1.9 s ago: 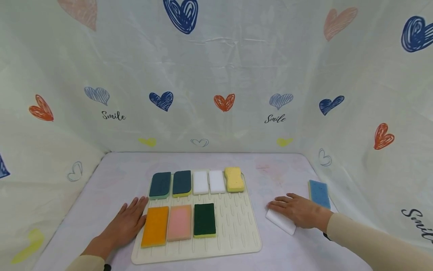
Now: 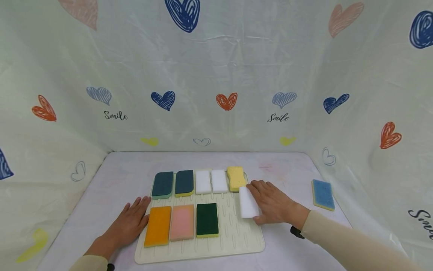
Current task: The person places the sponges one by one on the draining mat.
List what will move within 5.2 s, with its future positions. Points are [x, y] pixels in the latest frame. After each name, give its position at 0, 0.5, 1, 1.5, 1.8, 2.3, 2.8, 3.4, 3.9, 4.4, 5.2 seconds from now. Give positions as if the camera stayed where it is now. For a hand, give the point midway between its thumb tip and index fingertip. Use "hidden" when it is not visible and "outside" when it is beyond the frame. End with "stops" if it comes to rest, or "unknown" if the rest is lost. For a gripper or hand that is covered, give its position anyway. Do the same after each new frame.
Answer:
white sponge: [248, 202] [236, 214] [228, 218] stops
right hand: [249, 203] [236, 216] [227, 219] [226, 220] [225, 220] [232, 206] [264, 190] [316, 186] [328, 193] stops

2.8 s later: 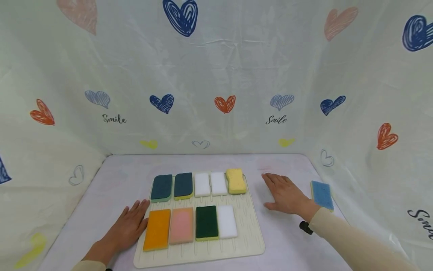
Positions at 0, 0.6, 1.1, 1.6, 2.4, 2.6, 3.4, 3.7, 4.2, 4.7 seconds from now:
light blue and yellow sponge: [322, 195] [322, 195] [322, 195] [321, 194] [321, 194] [321, 194] [314, 189] [297, 186] [263, 191] [247, 200]
right hand: [263, 192] [315, 188] [327, 195] [326, 195] [325, 197] [325, 198] [318, 192] [299, 188] [263, 192] [247, 200]

